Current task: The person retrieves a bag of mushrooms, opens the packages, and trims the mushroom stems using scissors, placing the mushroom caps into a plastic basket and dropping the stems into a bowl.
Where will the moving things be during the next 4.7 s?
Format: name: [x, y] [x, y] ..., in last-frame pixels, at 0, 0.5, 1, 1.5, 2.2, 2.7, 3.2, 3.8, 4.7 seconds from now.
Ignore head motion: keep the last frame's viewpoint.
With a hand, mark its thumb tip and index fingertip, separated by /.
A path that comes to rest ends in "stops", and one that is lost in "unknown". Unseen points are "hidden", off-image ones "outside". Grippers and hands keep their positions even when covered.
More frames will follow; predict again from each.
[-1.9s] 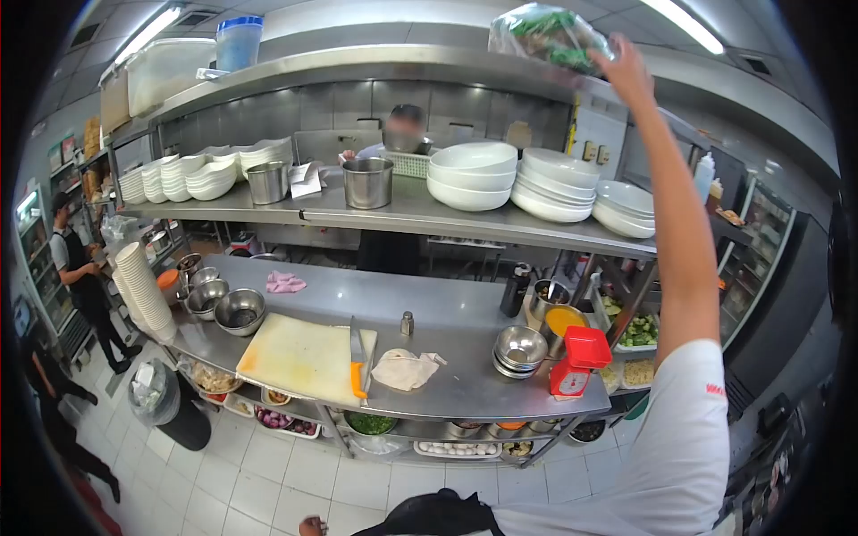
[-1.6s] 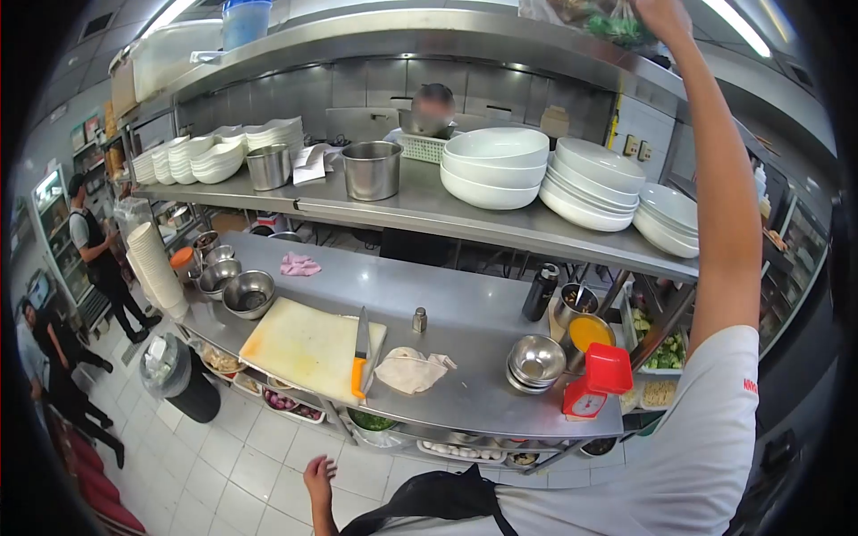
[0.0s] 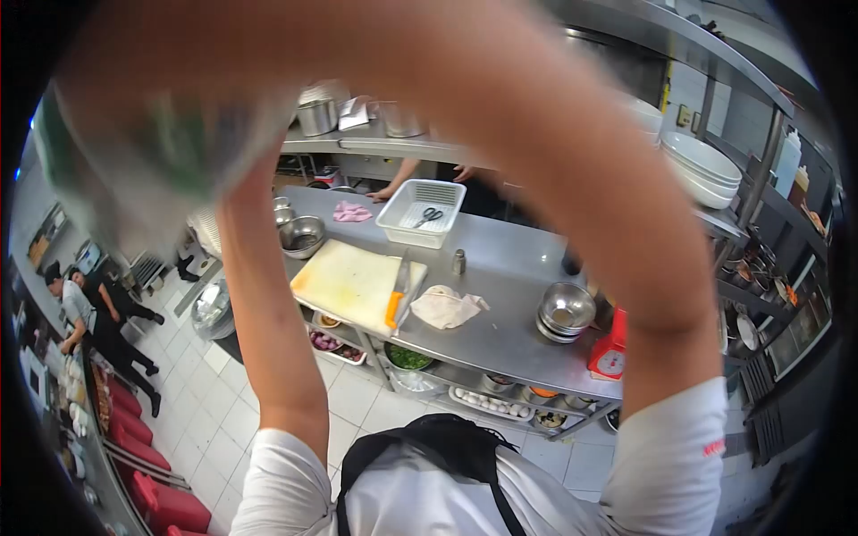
large clear plastic bag of mushroom packs: [154, 154] [239, 403] [264, 396] [269, 357] [291, 313] [250, 319] [244, 333] [331, 341] [337, 270]
white perforated plastic basket: [421, 213] [421, 213] [421, 213] [421, 213] [421, 213] [358, 247] [458, 315] [476, 321] [471, 313]
black-handled scissors: [426, 217] [426, 217] [426, 217] [426, 217] [426, 217] [360, 249] [462, 313] [470, 319] [471, 315]
orange-handled kitchen knife: [398, 291] [398, 291] [398, 291] [390, 284] [357, 274] stops
left hand: [167, 119]/[219, 68] [247, 353]/[267, 343] [276, 400]/[293, 399] [272, 379]/[289, 381] [261, 333]/[279, 338] [263, 319]/[281, 326] [278, 331]/[299, 336] [298, 339]/[324, 339] [337, 240]/[330, 235]
right hand: [118, 57]/[141, 23] [242, 426]/[231, 414] [389, 272]/[403, 268] [389, 294]/[401, 282] [387, 275]/[399, 280] [378, 267]/[382, 273] [498, 340]/[497, 340] [509, 343]/[510, 345] [387, 294]/[391, 285]

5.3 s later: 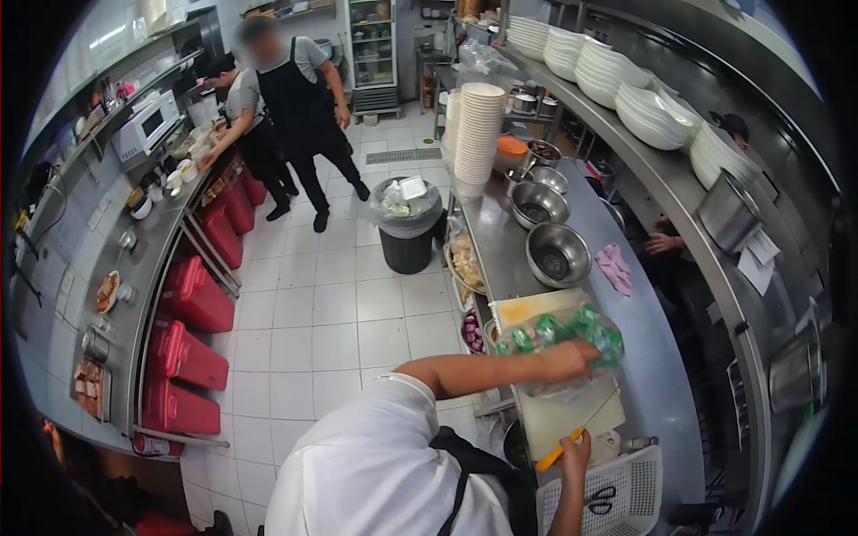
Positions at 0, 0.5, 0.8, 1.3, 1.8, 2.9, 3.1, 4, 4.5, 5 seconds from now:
large clear plastic bag of mushroom packs: [560, 346] [552, 337] [548, 334] [549, 332] [564, 326] [590, 363] [592, 368] [604, 367] [585, 385] [582, 348]
orange-handled kitchen knife: [576, 433] [613, 495] [608, 522] [606, 534] [617, 516] [638, 462] [648, 455] [690, 465] [609, 437] [613, 402]
left hand: [582, 374]/[592, 364] [584, 398]/[590, 390] [571, 400]/[572, 394] [587, 392]/[590, 385] [633, 357]/[636, 344] [644, 328]/[640, 324] [659, 350]/[657, 344] [617, 335]/[617, 336] [573, 385]/[572, 353] [571, 344]/[572, 315]
right hand: [567, 439]/[579, 428] [603, 511]/[603, 495] outside/[599, 518] outside/[600, 530] outside/[605, 520] [618, 484]/[633, 471] [622, 489]/[637, 475] [663, 485]/[677, 476] [590, 434]/[609, 433] [582, 409]/[604, 404]

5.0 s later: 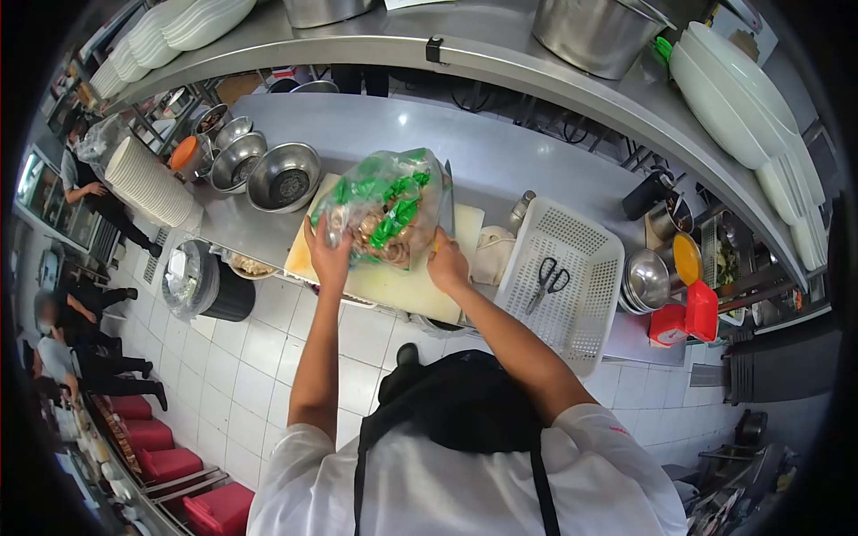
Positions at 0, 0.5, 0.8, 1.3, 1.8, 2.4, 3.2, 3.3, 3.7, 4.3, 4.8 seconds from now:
black-handled scissors: [547, 283] [547, 283] [545, 288] [543, 297] [558, 296] [519, 307] [432, 298] [432, 300] [434, 302] [546, 287] [533, 295]
orange-handled kitchen knife: [446, 221] [472, 221] stops
small green-and-clear mushroom pack: hidden [397, 219] [405, 229] [430, 242] [408, 285] [436, 247] [431, 252] [429, 252] [428, 259] stops
left hand: [351, 233]/[325, 215] [403, 241]/[392, 230] [399, 221]/[392, 218] [396, 237]/[403, 242] [397, 292]/[388, 286] [416, 265]/[412, 265] [410, 274]/[395, 269] [410, 274]/[398, 270] [410, 281]/[409, 278] [411, 271]/[399, 262] [483, 291]/[486, 275]
right hand: [432, 254]/[444, 229] [532, 283]/[530, 271] [558, 295]/[549, 281] [561, 306]/[557, 293] [566, 307]/[564, 292] [534, 304]/[505, 307] [428, 297]/[426, 311] [426, 299]/[426, 312] [427, 300]/[430, 312] [542, 306]/[557, 285] [537, 319]/[556, 282]

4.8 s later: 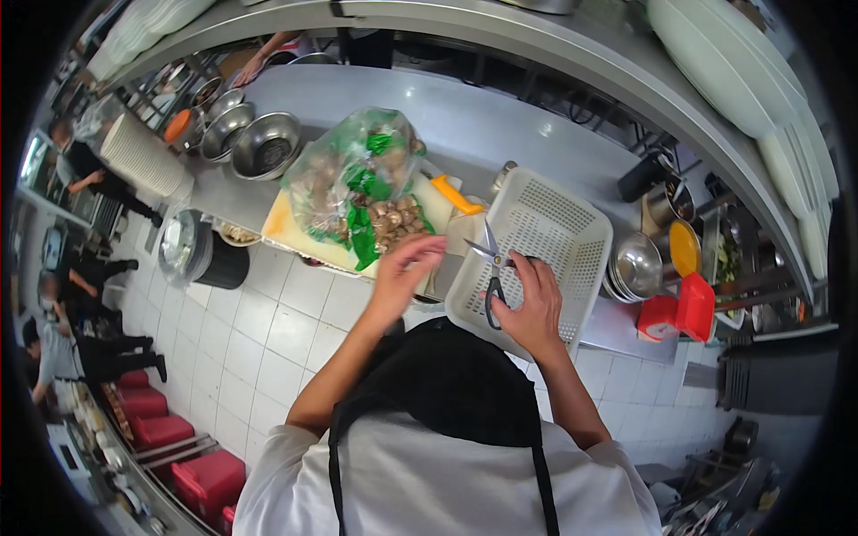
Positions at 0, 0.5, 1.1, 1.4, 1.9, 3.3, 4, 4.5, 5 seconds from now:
black-handled scissors: [495, 268] [461, 269] [456, 285] [437, 330] [411, 428] outside outside outside outside
left hand: [432, 258]/[437, 242] [437, 256]/[441, 249] [396, 258]/[416, 248] [380, 323]/[396, 313] [344, 434]/[353, 414] outside outside outside outside
right hand: [493, 294]/[515, 254] [461, 296]/[479, 250] [499, 275]/[432, 300] [487, 311]/[422, 351] [412, 424]/[396, 428] outside outside outside outside

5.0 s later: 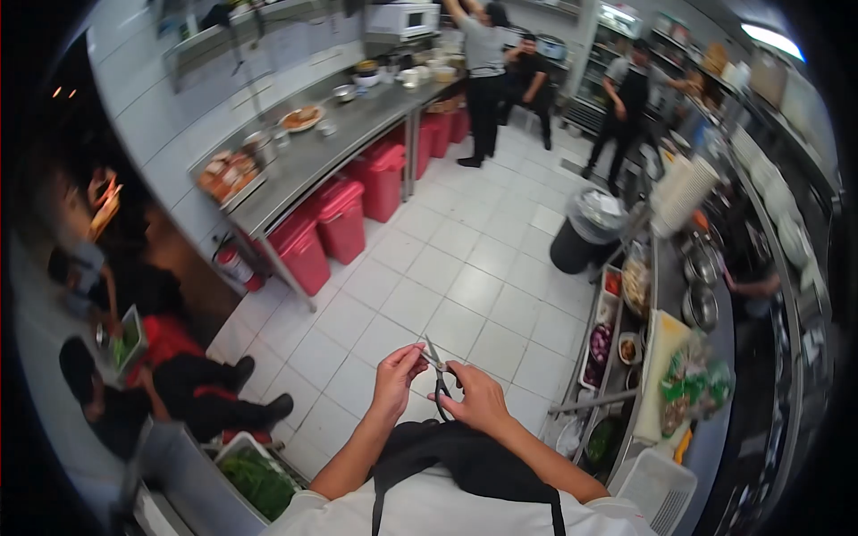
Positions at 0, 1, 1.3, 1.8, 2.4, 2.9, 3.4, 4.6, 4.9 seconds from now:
black-handled scissors: [441, 377] [485, 373] [511, 378] [603, 382] [667, 424] [697, 429] [680, 429] stops
orange-handled kitchen knife: [684, 441] [684, 441] [684, 441] [684, 441] [684, 441] [688, 435] [693, 428] [702, 463] [690, 450]
left hand: [415, 350]/[424, 344] [467, 336]/[478, 349] [496, 334]/[506, 351] [587, 343]/[592, 350] [643, 376]/[641, 389] [682, 386]/[682, 378] [685, 388]/[683, 383] [692, 380]/[693, 374] [694, 384]/[691, 379]
right hand: [436, 396]/[451, 365] [477, 397]/[491, 370] [501, 394]/[509, 375] [611, 383]/[596, 383] [667, 423]/[666, 416] [694, 430]/[693, 435] [692, 429]/[695, 431] [686, 469]/[690, 469] [678, 467]/[674, 467]

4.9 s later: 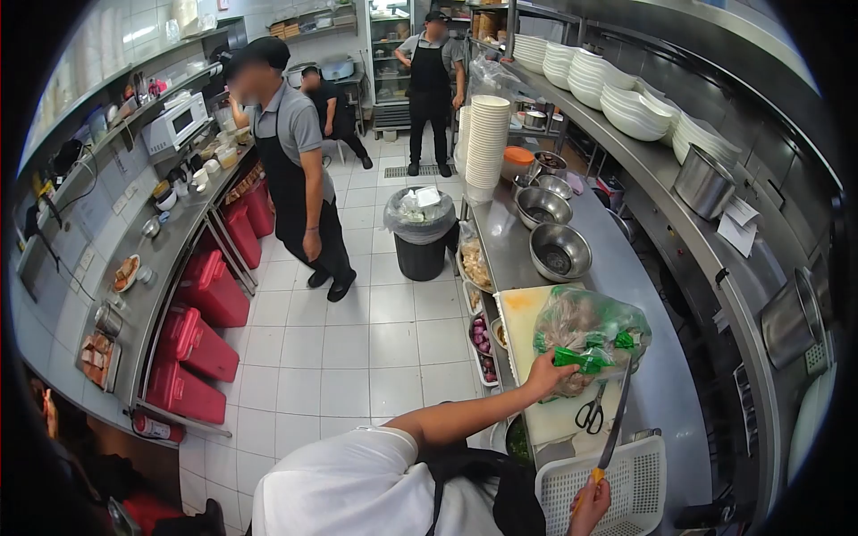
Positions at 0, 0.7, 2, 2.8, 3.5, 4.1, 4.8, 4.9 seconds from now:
orange-handled kitchen knife: [610, 442] [582, 448] [618, 424] [629, 395] [623, 393] stops
small green-and-clear mushroom pack: [575, 371] [578, 368] [582, 401] [574, 384] [588, 410] [578, 386] [577, 400] [575, 400]
left hand: [575, 366]/[570, 358] [571, 361]/[575, 349] [586, 393]/[601, 385] [586, 369]/[591, 361] [615, 404]/[615, 400] [598, 353]/[600, 355] [601, 352]/[602, 333] [585, 359]/[587, 341]
right hand: [592, 478]/[590, 477] [570, 480]/[579, 479] [608, 443]/[612, 449] [610, 414]/[609, 413] [616, 412]/[624, 410] [585, 389]/[589, 390] [601, 398]/[603, 401] [602, 397]/[604, 400]

